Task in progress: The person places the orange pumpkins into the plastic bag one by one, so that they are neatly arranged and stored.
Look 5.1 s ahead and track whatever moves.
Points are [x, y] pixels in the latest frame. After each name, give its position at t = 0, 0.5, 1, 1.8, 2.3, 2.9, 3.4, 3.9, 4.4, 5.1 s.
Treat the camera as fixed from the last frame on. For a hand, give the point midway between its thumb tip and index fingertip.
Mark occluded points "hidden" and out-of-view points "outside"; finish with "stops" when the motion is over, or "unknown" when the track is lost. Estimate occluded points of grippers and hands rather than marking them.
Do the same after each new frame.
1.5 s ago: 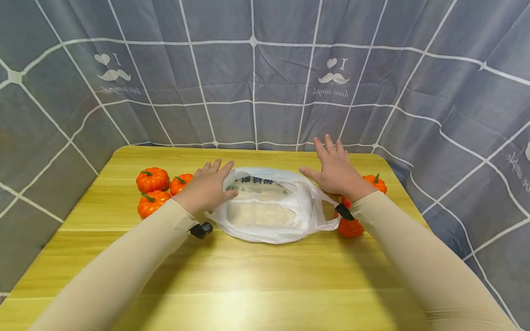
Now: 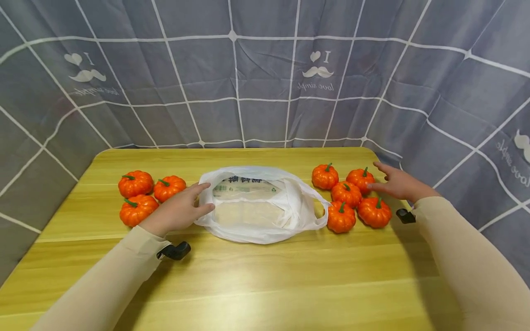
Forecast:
small orange pumpkin: [360, 181] [360, 181] [361, 181] [347, 150] [259, 177] [234, 185] [230, 188] stops
right hand: [367, 174] [363, 180] [361, 182] [346, 152] [261, 176] [233, 184] [230, 187] [228, 189] [234, 184] [311, 152]

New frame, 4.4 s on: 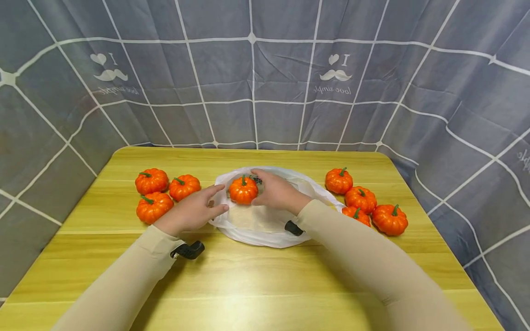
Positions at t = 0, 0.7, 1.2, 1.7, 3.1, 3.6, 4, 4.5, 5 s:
small orange pumpkin: [389, 220] [389, 220] [389, 220] [389, 220] [394, 218] [395, 192] [353, 173] [289, 184] [275, 190]
right hand: [248, 185] [327, 155] [377, 188] [383, 212] [385, 216] [385, 191] [345, 172] [283, 183] [269, 190]

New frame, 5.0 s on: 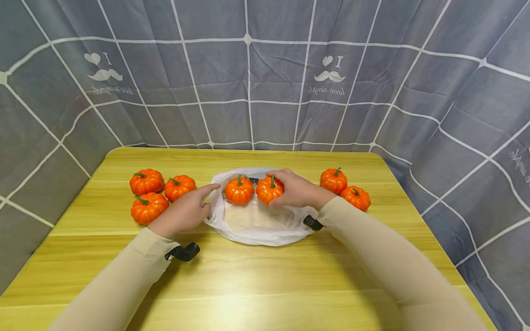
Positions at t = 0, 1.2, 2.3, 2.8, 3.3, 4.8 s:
right hand: [265, 190] [259, 188] [261, 186] [288, 162] [332, 164] [352, 197]

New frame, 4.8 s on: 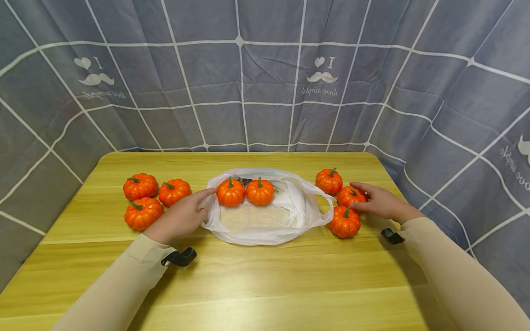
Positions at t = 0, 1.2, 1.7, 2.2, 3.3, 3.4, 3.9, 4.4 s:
small orange pumpkin: [351, 198] [352, 198] [353, 199] [353, 198] [287, 194] [286, 195] [287, 198] [287, 193]
right hand: [347, 196] [349, 197] [348, 198] [350, 198] [283, 192] [282, 193] [284, 196] [284, 190]

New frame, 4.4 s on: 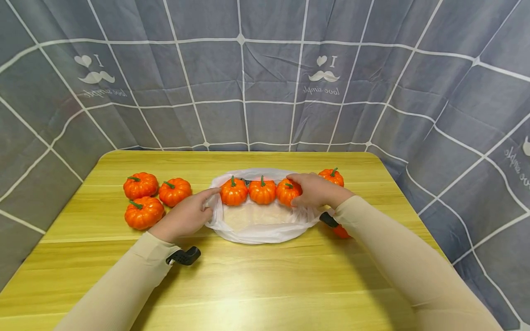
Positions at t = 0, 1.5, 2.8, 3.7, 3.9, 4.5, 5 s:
small orange pumpkin: [341, 229] [341, 229] [341, 229] [345, 222] [345, 221] [344, 222] [338, 215]
right hand: [286, 190] [289, 184] [340, 211] [340, 223] [340, 224] [340, 224] [333, 216]

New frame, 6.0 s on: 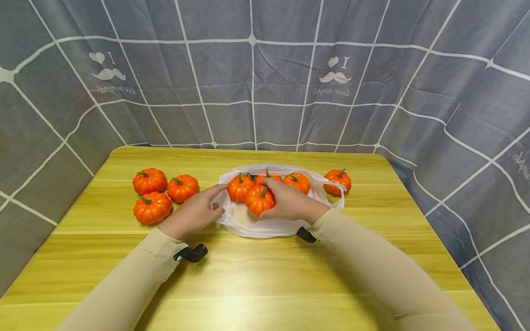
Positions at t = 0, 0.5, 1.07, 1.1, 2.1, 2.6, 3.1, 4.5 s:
small orange pumpkin: [260, 200] [252, 209] [246, 212] stops
right hand: [256, 199] [249, 208] [243, 211] [243, 211] [240, 213] [242, 211] [260, 182] [336, 170]

